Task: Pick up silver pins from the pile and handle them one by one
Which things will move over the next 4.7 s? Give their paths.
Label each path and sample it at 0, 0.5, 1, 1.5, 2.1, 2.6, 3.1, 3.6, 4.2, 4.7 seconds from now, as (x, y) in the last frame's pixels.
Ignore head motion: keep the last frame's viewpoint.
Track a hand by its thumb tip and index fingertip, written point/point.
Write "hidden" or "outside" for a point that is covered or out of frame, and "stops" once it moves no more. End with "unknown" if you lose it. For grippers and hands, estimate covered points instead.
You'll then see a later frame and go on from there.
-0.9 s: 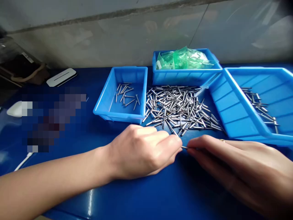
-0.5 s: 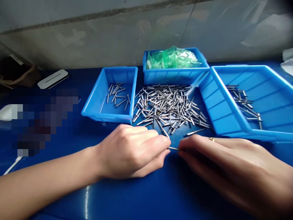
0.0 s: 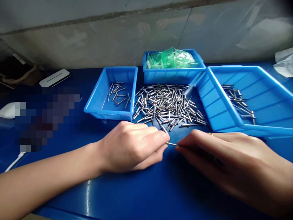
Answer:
silver pin: (172, 144) (173, 147) (173, 152) (171, 143) (172, 147) (171, 147) (169, 145) (171, 142) (177, 145) (177, 147)
left hand: (163, 138)/(159, 146) (165, 140)/(162, 150) (168, 142)/(167, 153) (166, 137)/(157, 147) (167, 139)/(165, 150) (166, 139)/(158, 148) (170, 141)/(161, 148) (163, 134)/(159, 147) (171, 140)/(173, 144) (171, 145)/(170, 149)
right hand: (183, 141)/(193, 166) (177, 145)/(184, 166) (180, 142)/(183, 162) (180, 141)/(184, 161) (182, 143)/(183, 163) (172, 148)/(183, 166) unknown

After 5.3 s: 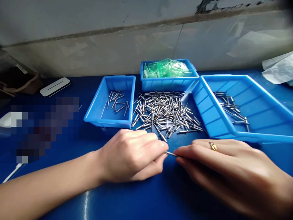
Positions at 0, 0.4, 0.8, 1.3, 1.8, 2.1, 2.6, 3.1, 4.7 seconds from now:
silver pin: (172, 154) (173, 160) (174, 155) (172, 153) (175, 153) (173, 154) hidden hidden (170, 156)
left hand: (162, 147)/(161, 158) (168, 149)/(169, 161) (165, 150)/(167, 159) (170, 151)/(160, 158) (169, 149)/(161, 156) (168, 146)/(159, 155) (172, 157)/(169, 166) (170, 152)/(160, 158) (157, 147)/(155, 159)
right hand: (179, 186)/(184, 174) (181, 149)/(186, 176) (177, 155)/(183, 175) (182, 149)/(186, 171) (179, 149)/(189, 171) (178, 155)/(191, 177) (177, 153)/(183, 174) (177, 156)/(189, 177) unknown

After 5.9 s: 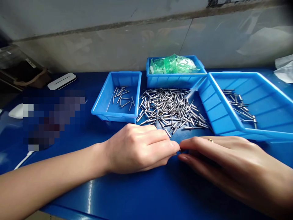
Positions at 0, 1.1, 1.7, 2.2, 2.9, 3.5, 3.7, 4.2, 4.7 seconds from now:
left hand: (171, 146)/(170, 151) (171, 146)/(165, 151) (174, 144)/(164, 149) (173, 143)/(162, 148) (172, 140)/(162, 149) (176, 144)/(169, 150) (179, 148)/(174, 156) (173, 143)/(169, 154) (174, 143)/(165, 152)
right hand: (173, 172)/(178, 162) (185, 149)/(189, 165) (186, 150)/(190, 166) (182, 151)/(191, 168) (181, 152)/(193, 170) (183, 152)/(191, 170) (181, 148)/(187, 168) (181, 156)/(189, 172) (185, 153)/(190, 170)

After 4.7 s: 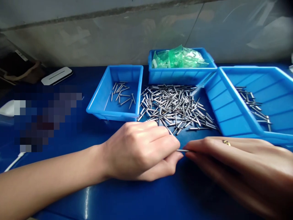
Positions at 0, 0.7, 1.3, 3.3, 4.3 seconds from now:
left hand: (180, 147)/(169, 155) (177, 144)/(171, 152) (167, 138)/(164, 149) (181, 147)/(184, 154) (172, 139)/(167, 151)
right hand: (191, 156)/(196, 174) (190, 150)/(198, 170) (189, 145)/(195, 166) (188, 143)/(179, 153) (194, 148)/(193, 161)

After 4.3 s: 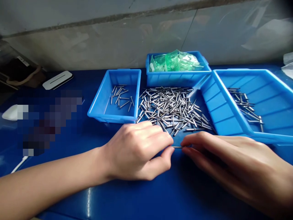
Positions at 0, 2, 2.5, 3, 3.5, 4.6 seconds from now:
silver pin: (177, 147) (176, 144) (182, 151) stops
left hand: (168, 140)/(165, 151) (179, 149)/(166, 153) (178, 146)/(168, 153) (182, 157)/(184, 164) (176, 143)/(173, 149) (173, 139)/(172, 150)
right hand: (188, 148)/(188, 161) (191, 154)/(165, 153) (191, 151)/(184, 164) (192, 152)/(190, 172) (197, 154)/(201, 177) (200, 155)/(190, 168)

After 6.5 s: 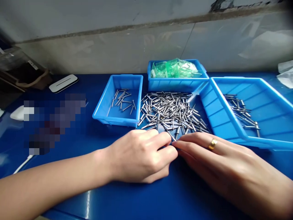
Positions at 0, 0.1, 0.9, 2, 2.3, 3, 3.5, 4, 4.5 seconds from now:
silver pin: hidden (172, 136) (174, 149) (179, 156) (183, 158) (181, 157) (177, 162) (178, 156) (178, 155)
left hand: (166, 148)/(162, 155) (166, 149)/(162, 155) (171, 144)/(157, 155) (179, 155)/(169, 155) (179, 157)/(172, 157) (176, 155)/(168, 157) (176, 156)/(177, 156) (176, 152)/(167, 156) (182, 157)/(172, 156)

